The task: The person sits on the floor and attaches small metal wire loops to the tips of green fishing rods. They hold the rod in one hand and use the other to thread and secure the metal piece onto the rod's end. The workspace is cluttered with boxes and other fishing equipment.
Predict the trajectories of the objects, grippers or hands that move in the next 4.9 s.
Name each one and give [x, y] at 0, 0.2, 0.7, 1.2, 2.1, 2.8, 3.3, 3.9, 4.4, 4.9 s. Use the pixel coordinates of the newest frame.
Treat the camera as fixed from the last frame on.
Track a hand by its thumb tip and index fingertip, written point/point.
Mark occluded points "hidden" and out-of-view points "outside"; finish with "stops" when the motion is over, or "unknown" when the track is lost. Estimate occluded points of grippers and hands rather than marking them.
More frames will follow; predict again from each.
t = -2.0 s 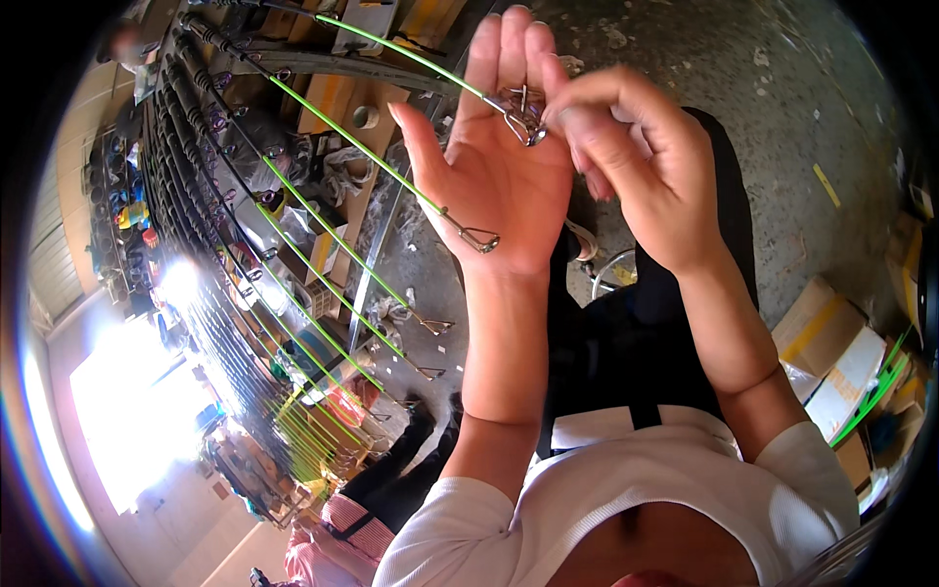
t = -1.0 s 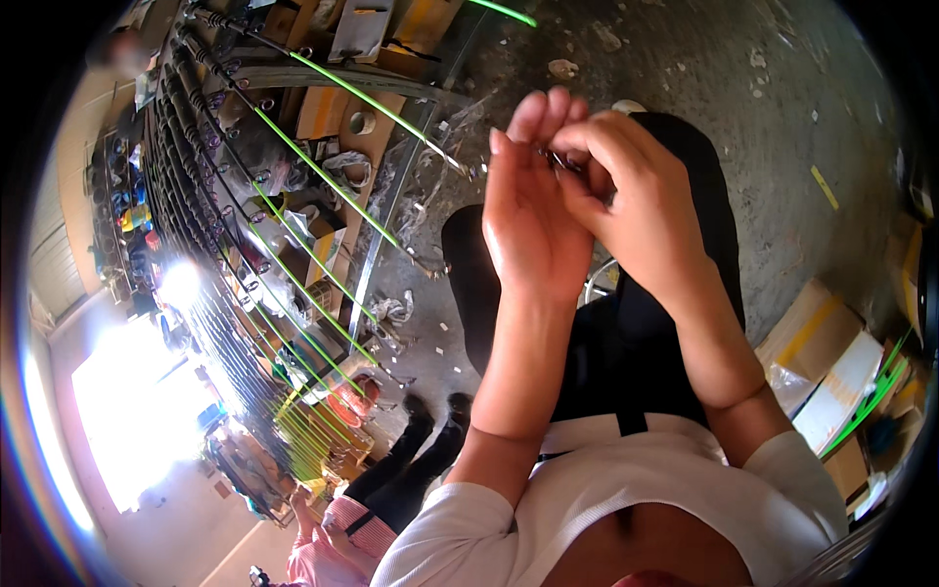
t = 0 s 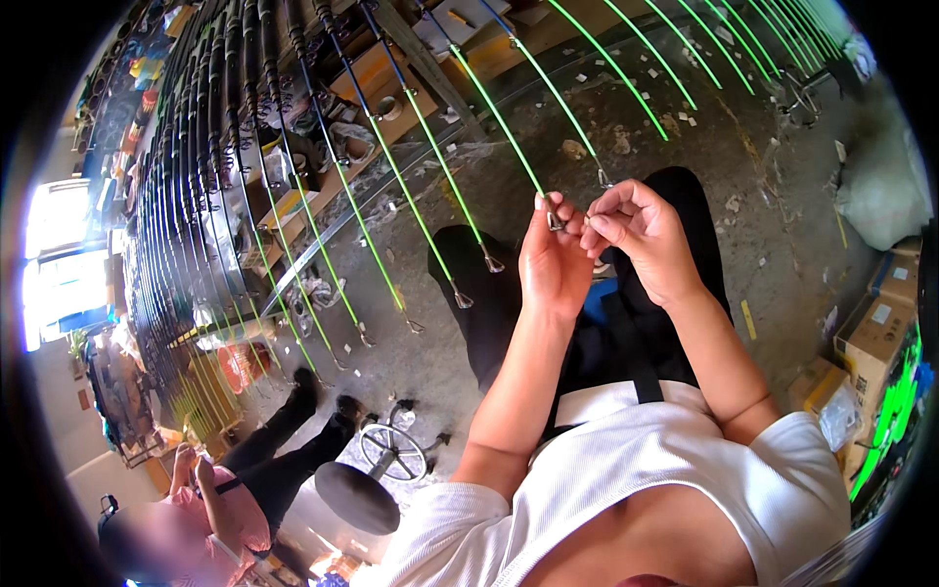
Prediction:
small metal rod tip guide: [588, 223] [604, 244] [631, 245] [663, 170] [659, 176] [645, 147] [638, 153] stops
small metal rod tip guide: hidden hidden hidden hidden hidden hidden [636, 169] [688, 156] [681, 142] [681, 147]
left hand: [538, 200]/[557, 200] [585, 225]/[600, 227] [619, 223]/[628, 231] [592, 89]/[620, 76] [600, 96]/[620, 92] [580, 108]/[617, 93] [589, 136]/[638, 122] [609, 93]/[640, 85] [628, 58]/[644, 57] [628, 61]/[645, 59]
right hand: [598, 220]/[601, 210] [612, 239]/[615, 227] [625, 248]/[626, 254] [650, 188]/[655, 191] [644, 194]/[652, 192] [652, 158]/[650, 162] [643, 185]/[645, 162] [682, 171]/[686, 172] [677, 154]/[683, 156] [677, 159]/[685, 157]

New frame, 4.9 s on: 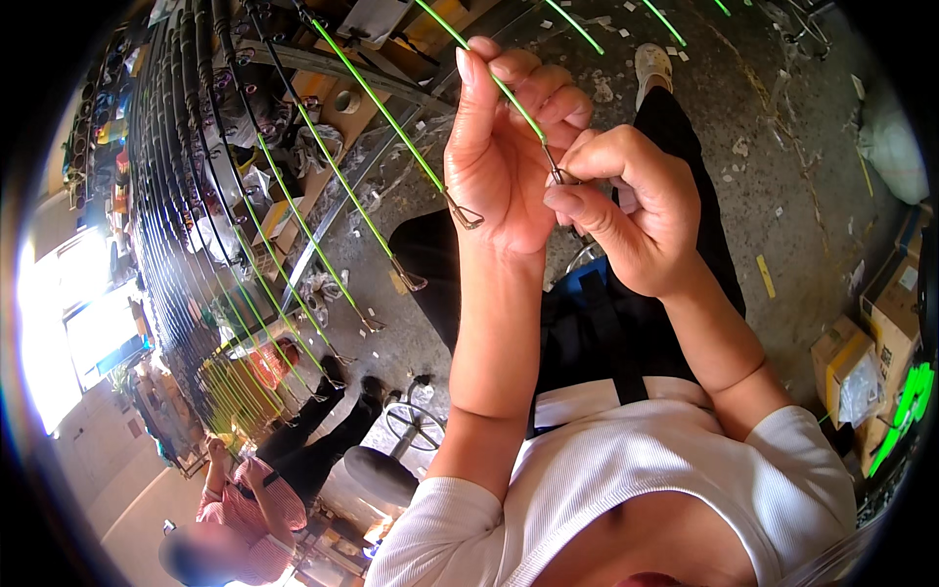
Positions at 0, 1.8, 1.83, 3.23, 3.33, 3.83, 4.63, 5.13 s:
small metal rod tip guide: [558, 172] [531, 149] stops
small metal rod tip guide: hidden [589, 138] [591, 138] [599, 111] [600, 115] [603, 109] [567, 114] [567, 114]
left hand: [448, 60]/[470, 46] [548, 123]/[565, 82] [551, 125]/[564, 84] outside outside [506, 11]/outside [504, 61]/[590, 45] [615, 111]/[626, 101]
right hand: [551, 193]/[570, 184] [584, 155]/[596, 136] [583, 155]/[596, 137] [597, 129]/[608, 117] [599, 132]/[609, 119] [614, 118]/[613, 129] [611, 127]/[612, 111] [652, 115]/[643, 120]

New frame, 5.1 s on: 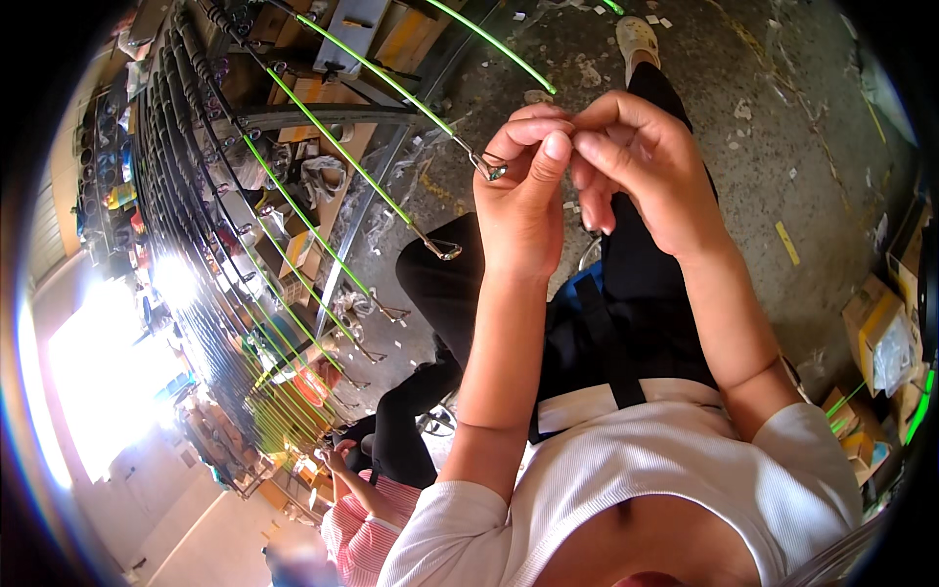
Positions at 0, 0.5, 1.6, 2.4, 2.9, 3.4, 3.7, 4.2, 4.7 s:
left hand: [551, 140]/[560, 126] [422, 48]/[471, 14] [462, 44]/[470, 20] [556, 207]/[580, 205] [499, 299]/[516, 288] [467, 362]/[471, 356] [419, 380]/[435, 385] [439, 460]/[447, 462] [397, 525]/[400, 525]
right hand: [586, 139]/[580, 145] [587, 149]/[592, 141] [593, 144]/[598, 143] outside/[582, 510] unknown

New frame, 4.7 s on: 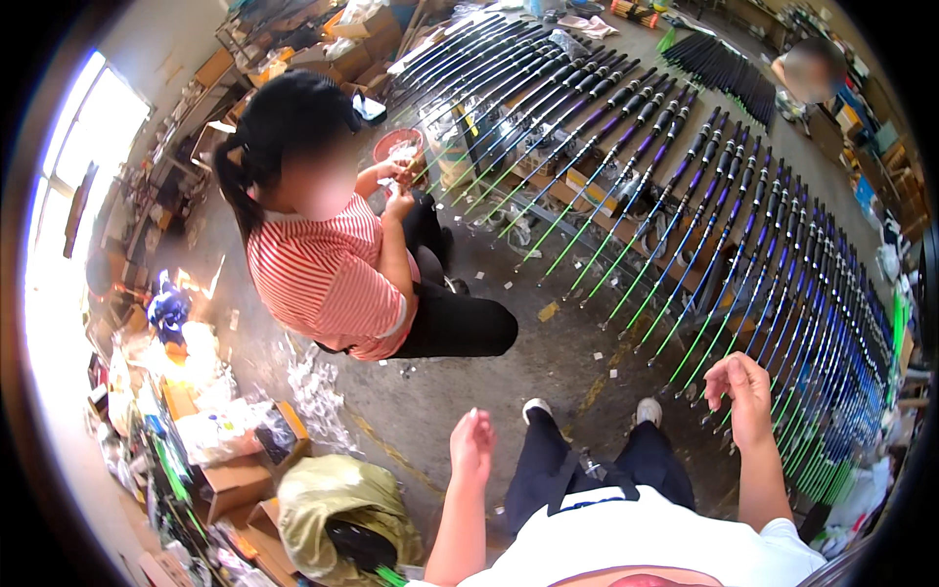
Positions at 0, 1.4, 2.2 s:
left hand: [475, 412]/[483, 418] [231, 464]/[234, 462] [225, 362]/[228, 364]
right hand: [739, 357]/[716, 378] [263, 423]/[263, 416] [222, 289]/[225, 282]

